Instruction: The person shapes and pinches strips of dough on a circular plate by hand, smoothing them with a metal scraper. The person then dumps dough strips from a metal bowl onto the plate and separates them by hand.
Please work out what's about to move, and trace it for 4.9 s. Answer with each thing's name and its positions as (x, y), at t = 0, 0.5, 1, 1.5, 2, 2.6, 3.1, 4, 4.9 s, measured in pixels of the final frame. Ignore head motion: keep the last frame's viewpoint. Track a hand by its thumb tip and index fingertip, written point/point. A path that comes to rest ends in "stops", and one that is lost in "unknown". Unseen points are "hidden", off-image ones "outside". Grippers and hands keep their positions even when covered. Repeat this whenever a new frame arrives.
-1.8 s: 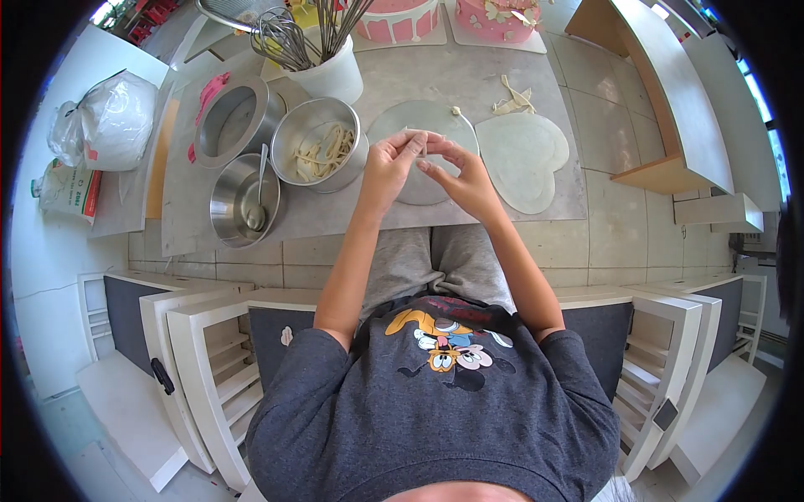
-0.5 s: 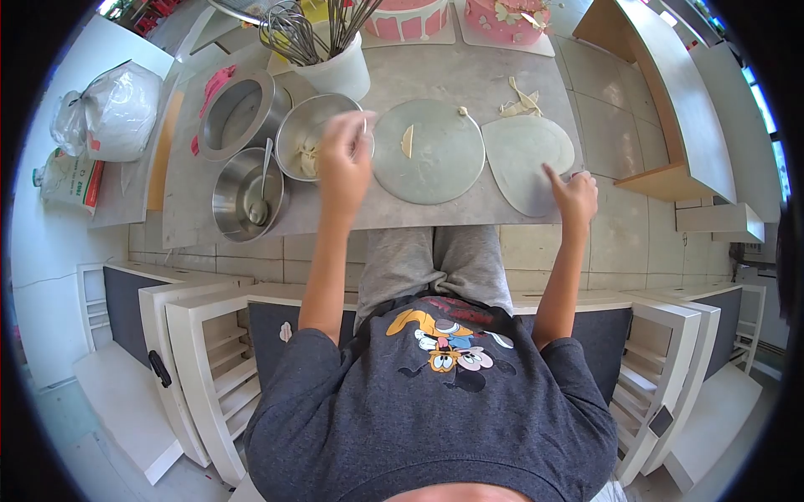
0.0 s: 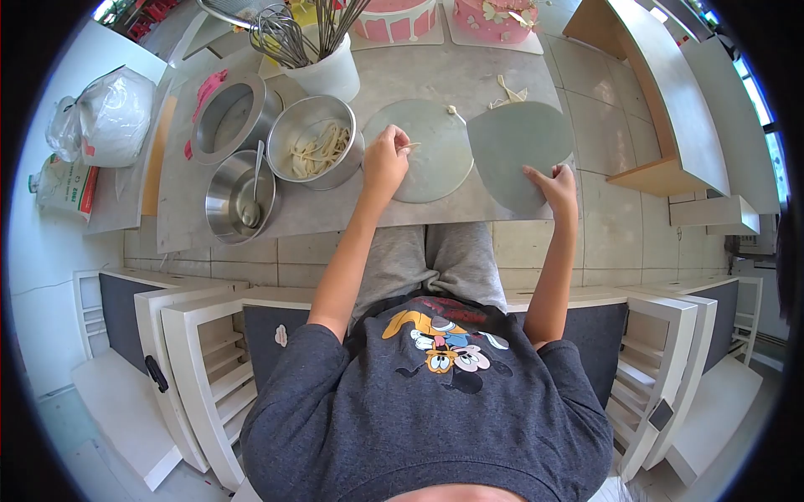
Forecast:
heart-shaped metal scraper: (520, 153) (501, 155) (499, 146) (502, 154) (505, 146) stops
short tapered dough strip: (410, 146) (435, 145) (417, 152) (415, 149) (416, 143) (424, 154) (428, 147) (405, 137) (433, 153)
left hand: (407, 151)/(405, 139) (426, 141)/(429, 135) (414, 141)/(415, 139) (410, 155)/(409, 137) (419, 154)/(411, 138) (415, 148)/(410, 139) (410, 140)/(403, 129) (397, 132)/(385, 106) (421, 149)/(419, 141)
right hand: (523, 170)/(543, 168) (523, 166)/(539, 169) (477, 156)/(494, 159) (502, 180)/(540, 180) (467, 161)/(485, 145) (430, 157)/(427, 155) (445, 150)/(440, 153) (463, 148)/(455, 137) (446, 156)/(442, 151)

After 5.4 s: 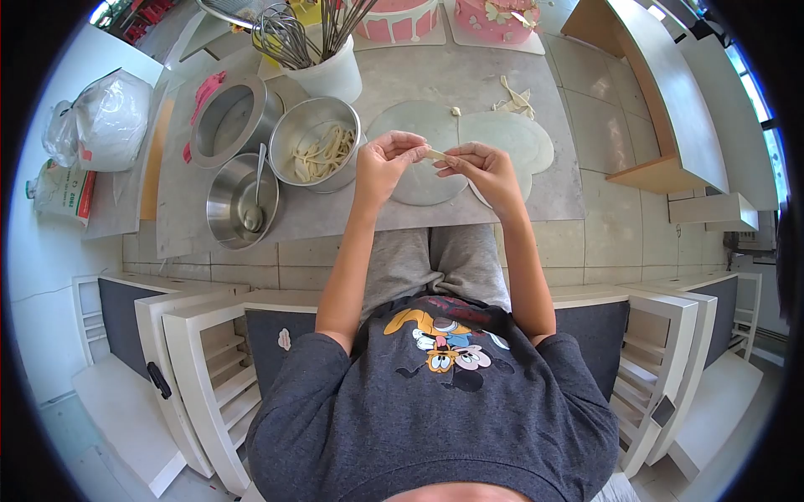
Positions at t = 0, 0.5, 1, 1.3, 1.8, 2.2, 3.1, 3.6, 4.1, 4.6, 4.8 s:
heart-shaped metal scraper: (510, 148) (510, 148) (510, 148) (510, 148) (510, 148) (505, 159) (572, 190) (605, 176) (581, 147) stops
small dough ball: (456, 110) (456, 110) (456, 110) (457, 107) (444, 130) (467, 133) (467, 72) stops
ragged dough scrap: (515, 98) (515, 98) (515, 98) (515, 98) (515, 98) (515, 98) (519, 99) (516, 106) (507, 108) (503, 109) (495, 104)
left hand: (422, 148)/(421, 141) (421, 147)/(419, 141) (316, 132)/(315, 125) (385, 135)/(386, 125) (446, 142)/(448, 122) (469, 138)/(466, 140) (512, 108)/(506, 100) (511, 97)/(510, 92) (503, 82)/(506, 75) (497, 116)/(491, 106) (486, 92)/(487, 89)
right hand: (454, 159)/(448, 154) (454, 159)/(448, 156) (466, 145)/(459, 143) (456, 109)/(460, 104) (447, 127)/(445, 129) (511, 145)/(547, 127) (621, 191)/(613, 184) (646, 173)/(643, 167) (596, 171)/(594, 170) (593, 173)/(591, 173) (590, 174)/(587, 177)

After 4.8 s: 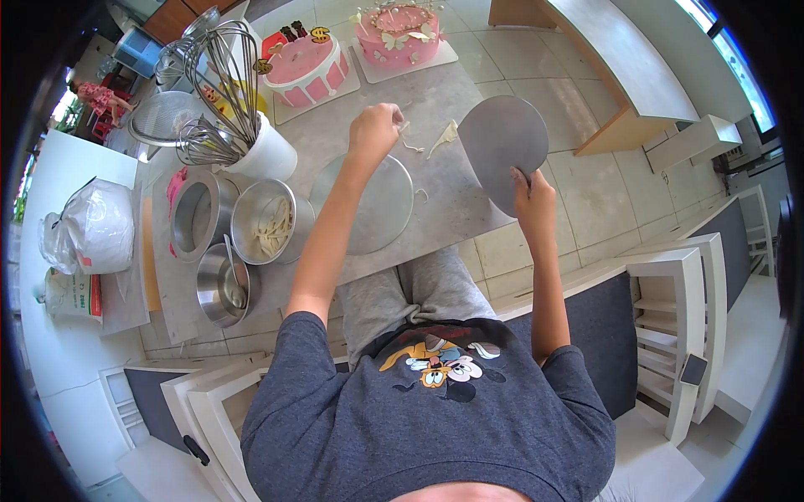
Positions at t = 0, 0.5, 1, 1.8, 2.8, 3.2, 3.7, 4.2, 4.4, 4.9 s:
heart-shaped metal scraper: (502, 147) (499, 148) (497, 152) (350, 157) (342, 163) (335, 161) (337, 163) (327, 167) stops
long dough strip: hidden hidden (390, 129) (343, 183) (339, 183) (338, 183) (350, 190) stops
left hand: (396, 127)/(397, 124) (417, 150)/(420, 133) (395, 125)/(383, 101) (368, 214)/(357, 189) (367, 214)/(357, 191) (365, 216)/(357, 190) (309, 123)/(306, 112) (322, 119)/(319, 128) stops
right hand: (517, 170)/(518, 172) (512, 172)/(515, 177) (504, 175)/(510, 176) (391, 173)/(394, 166) (384, 176)/(385, 170) (377, 171)/(376, 161) (364, 166)/(363, 152) (368, 168)/(370, 160) stops

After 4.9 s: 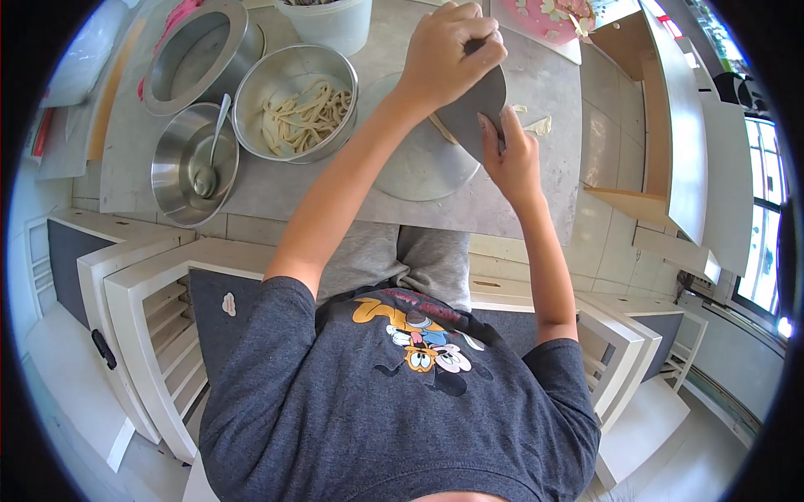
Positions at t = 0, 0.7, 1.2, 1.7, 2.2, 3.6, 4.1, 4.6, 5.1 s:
heart-shaped metal scraper: (475, 107) (491, 116) (586, 163) (551, 199) (561, 210) stops
long dough strip: (443, 129) (443, 129) (443, 129) (457, 127) (472, 124) (472, 156) (471, 160) (458, 166) (461, 166)
flat dough strip: hidden hidden hidden hidden (456, 155) (488, 123) stops
left hand: (507, 47)/(485, 46) (519, 63)/(506, 59) (427, 103)/(409, 76) (448, 117)/(439, 108) (441, 109)/(443, 98) (427, 137)/(430, 133) (427, 139)/(432, 134) (438, 149)/(438, 144) (434, 148)/(435, 144)
right hand: (483, 123)/(494, 122) (486, 129)/(495, 123) (606, 178)/(610, 174) (568, 187)/(584, 181) (476, 143)/(467, 138) (498, 153)/(484, 145) (493, 163)/(483, 150) (458, 163)/(455, 161) (468, 168)/(460, 166)

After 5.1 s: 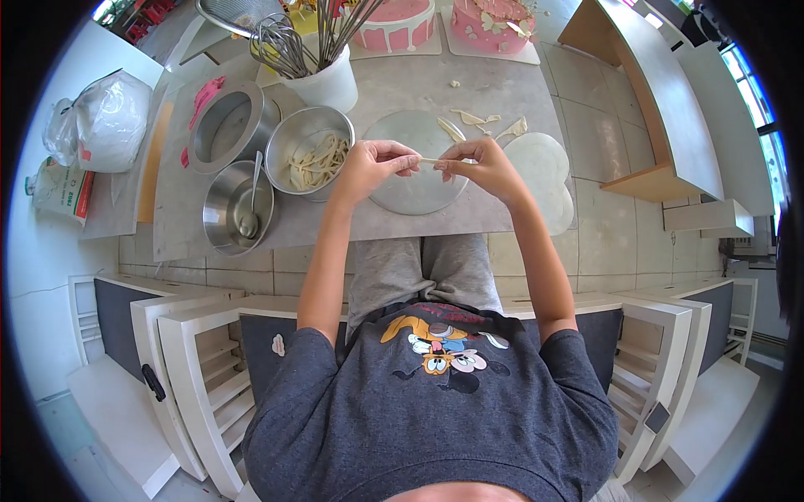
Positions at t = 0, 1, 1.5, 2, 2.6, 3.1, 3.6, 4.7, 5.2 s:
long dough strip: (428, 161) (422, 163) (422, 165) (419, 161) (382, 140) (297, 153) hidden hidden hidden
flat dough strip: (451, 129) (451, 129) (451, 129) (451, 129) (451, 129) (450, 128) (429, 145) (427, 153) (424, 154)
left hand: (414, 158)/(416, 157) (408, 161)/(410, 158) (411, 161)/(413, 157) (404, 156)/(405, 155) (326, 123)/(329, 120) (283, 136)/(282, 130) (425, 151)/(427, 139) (419, 153)/(420, 148) (412, 153)/(412, 150)
right hand: (444, 166)/(440, 169) (431, 167)/(431, 170) (426, 166)/(424, 164) (429, 165)/(428, 167) (430, 161)/(424, 160) (449, 143)/(456, 133) (438, 152)/(440, 144) (440, 152)/(435, 147) (440, 155)/(436, 150)

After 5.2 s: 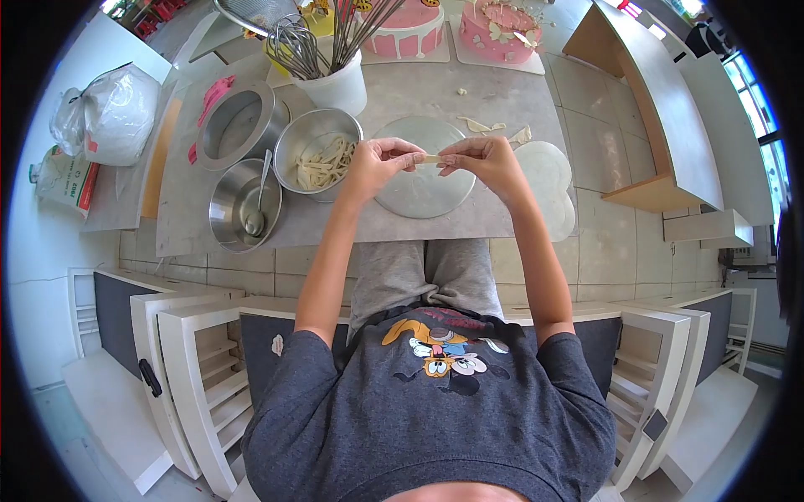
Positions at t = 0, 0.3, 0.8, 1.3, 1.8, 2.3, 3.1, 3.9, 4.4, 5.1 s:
left hand: (420, 157)/(420, 153) (421, 157)/(423, 153) (422, 158)/(424, 153) (420, 158)/(422, 153) (416, 152)/(419, 147) (431, 164)/(427, 161) (428, 160)/(423, 161) (441, 171)/(440, 170) (432, 168)/(432, 166) (422, 164)/(424, 161)

